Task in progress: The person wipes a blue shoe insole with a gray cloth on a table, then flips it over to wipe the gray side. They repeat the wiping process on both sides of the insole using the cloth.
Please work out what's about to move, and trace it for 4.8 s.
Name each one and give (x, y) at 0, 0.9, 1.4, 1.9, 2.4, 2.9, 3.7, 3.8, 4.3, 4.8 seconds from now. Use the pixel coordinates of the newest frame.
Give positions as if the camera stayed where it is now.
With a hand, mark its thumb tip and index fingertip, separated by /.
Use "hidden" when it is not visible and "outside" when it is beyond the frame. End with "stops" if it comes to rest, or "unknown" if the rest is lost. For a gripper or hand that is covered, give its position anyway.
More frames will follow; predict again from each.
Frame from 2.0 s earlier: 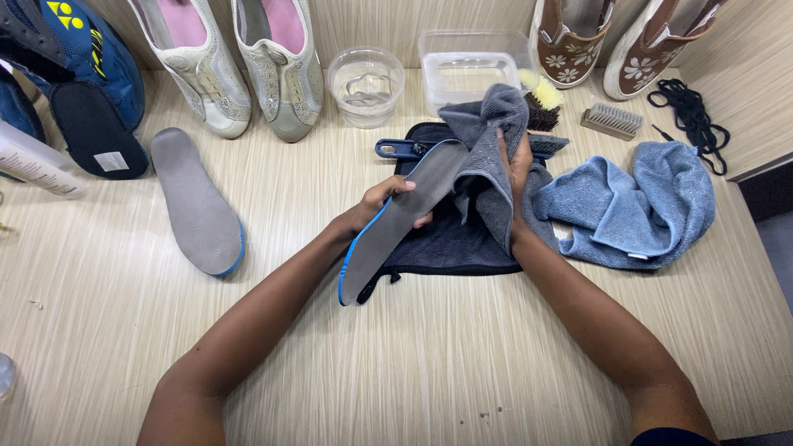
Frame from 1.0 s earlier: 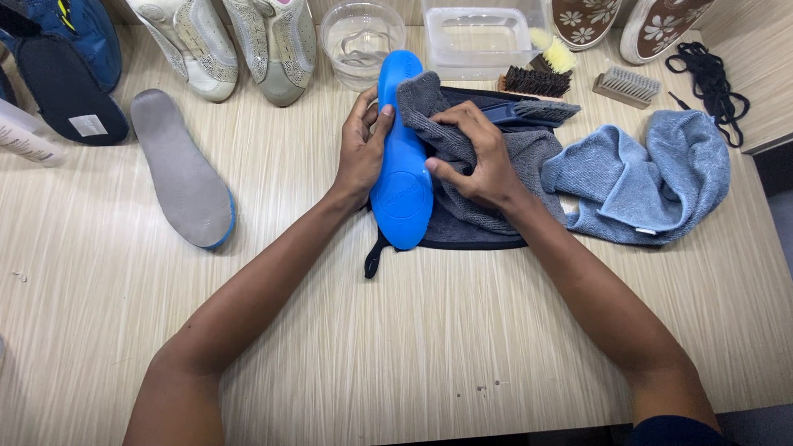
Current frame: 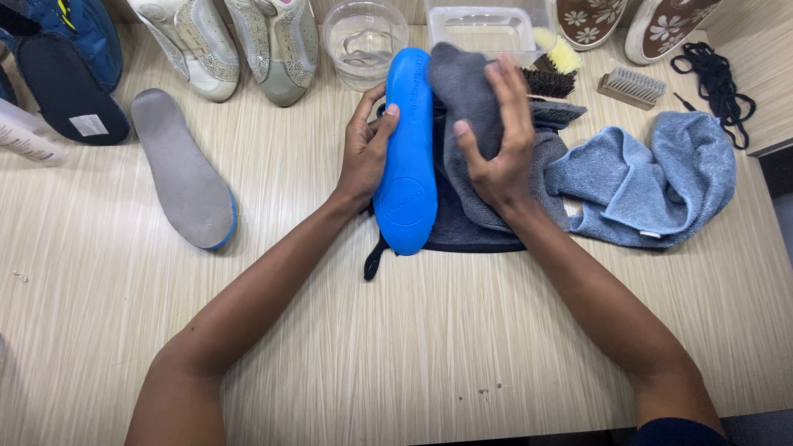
blue and gray shoe insole: (408, 151) (404, 156) (415, 166) (422, 171) (430, 174) (434, 169) (408, 172) (408, 168) (450, 164) (436, 169)
gray cloth: (486, 142) (471, 198) (488, 165) (483, 190) (486, 172) (505, 160) (507, 161) (507, 157) (553, 131) (538, 146)
left hand: (395, 107)/(396, 83) (397, 111)/(396, 100) (410, 118)/(409, 104) (419, 132)/(422, 116) (390, 116)/(432, 112) (437, 208)/(430, 120) (400, 206)/(413, 138) (400, 204)/(417, 133) (444, 214)/(459, 167) (414, 167)/(419, 162)
right hand: (461, 121)/(489, 65) (409, 242)/(398, 227) (487, 167)/(468, 141) (419, 226)/(420, 210) (420, 175)/(418, 126) (456, 139)/(457, 93) (463, 147)/(435, 114) (478, 143)/(446, 107) (574, 110)/(598, 76) (528, 104)/(528, 99)

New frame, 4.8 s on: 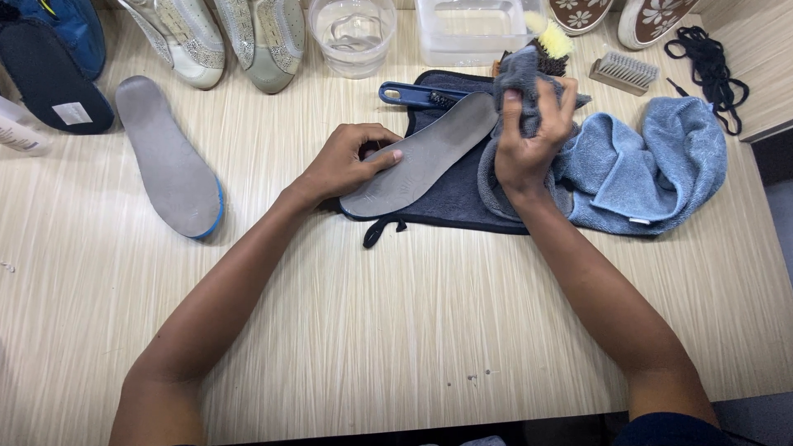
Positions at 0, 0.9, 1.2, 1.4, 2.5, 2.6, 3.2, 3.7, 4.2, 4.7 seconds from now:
gray cloth: (525, 130) (514, 155) (522, 151) (513, 152) (524, 143) (519, 155) (522, 145) (517, 146) (529, 137) (515, 146)
right hand: (514, 88)/(516, 83) (458, 131)/(453, 116) (478, 115)/(476, 108) (448, 134)/(446, 123) (463, 112)/(471, 110) (434, 138)/(438, 135) (445, 115)/(456, 108) (449, 129)/(451, 125) (471, 109)/(477, 106) (435, 146)/(437, 139)

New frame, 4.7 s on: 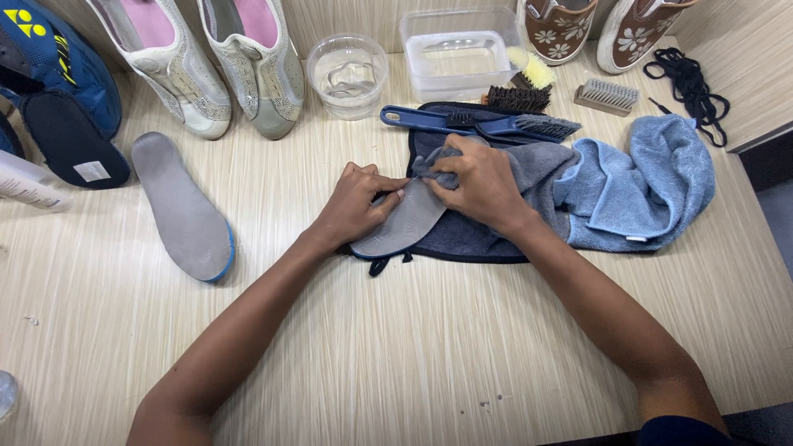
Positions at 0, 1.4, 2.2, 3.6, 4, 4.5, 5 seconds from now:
gray cloth: (508, 176) (510, 186) (528, 170) (524, 173) (519, 180) (525, 175) (528, 165)
left hand: (402, 193)/(412, 183) (398, 197)/(410, 186) (401, 198)/(411, 186) (388, 184)/(404, 173) (397, 189)/(410, 182) (398, 200)/(409, 167) (437, 227)/(420, 179)
right hand: (432, 179)/(434, 173) (424, 188)/(422, 184) (471, 146)/(473, 140) (463, 166)/(467, 162) (442, 162)/(444, 157) (462, 152)/(451, 135) (463, 134)/(456, 105)

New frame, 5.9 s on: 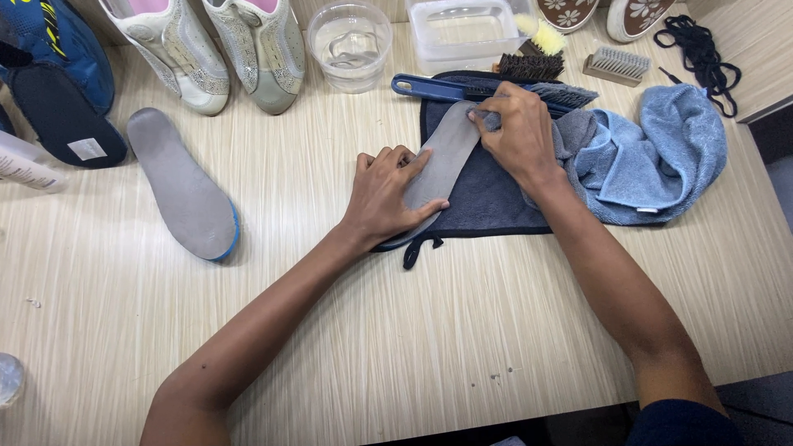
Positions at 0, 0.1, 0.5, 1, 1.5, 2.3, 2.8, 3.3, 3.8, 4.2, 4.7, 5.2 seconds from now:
blue and gray shoe insole: (434, 171) (433, 174) (433, 172) (437, 171) (436, 170) (430, 174) (432, 170) (433, 173) (432, 179) (416, 173) stops
gray cloth: (551, 140) (542, 153) (550, 144) (529, 85) (510, 91) (537, 142) (546, 138) (542, 133) (538, 142) (538, 138) (541, 143) (543, 144)
left hand: (445, 205)/(429, 153) (445, 206)/(430, 156) (445, 204)/(430, 154) (447, 205)/(431, 155) (449, 204)/(433, 155) (443, 204)/(429, 154) (445, 205)/(427, 155) (442, 205)/(428, 155) (444, 208)/(431, 154) (428, 197)/(426, 138) (429, 199)/(424, 143) (425, 193)/(426, 134)
right hand: (474, 111)/(477, 111) (441, 151)/(443, 151) (456, 136)/(458, 132) outside (450, 24)/(448, 17) (453, 148)/(452, 144) (459, 131)/(458, 131) (462, 126)/(460, 100) (452, 149)/(446, 134) (449, 131)/(450, 130) (443, 127)/(446, 126) (450, 117)/(450, 118)

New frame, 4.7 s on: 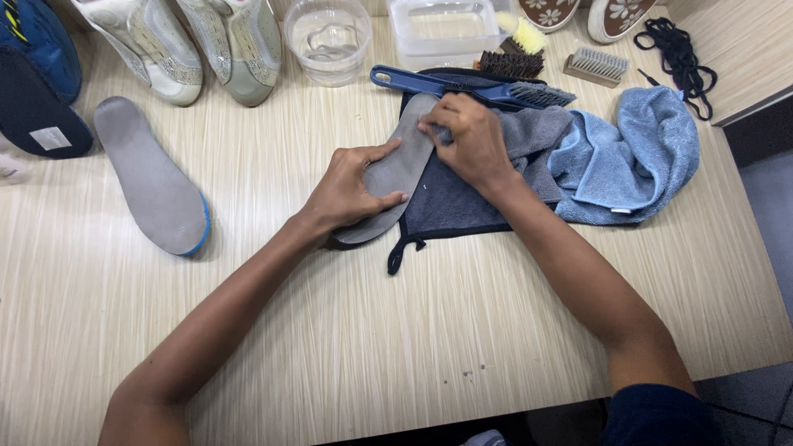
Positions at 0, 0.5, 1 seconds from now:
blue and gray shoe insole: (394, 171) (394, 165) (374, 162)
left hand: (406, 197)/(402, 141) (402, 191)/(403, 131) (381, 183)/(384, 120)
right hand: (422, 125)/(425, 124) (428, 115)/(429, 116) (408, 157)/(394, 95)

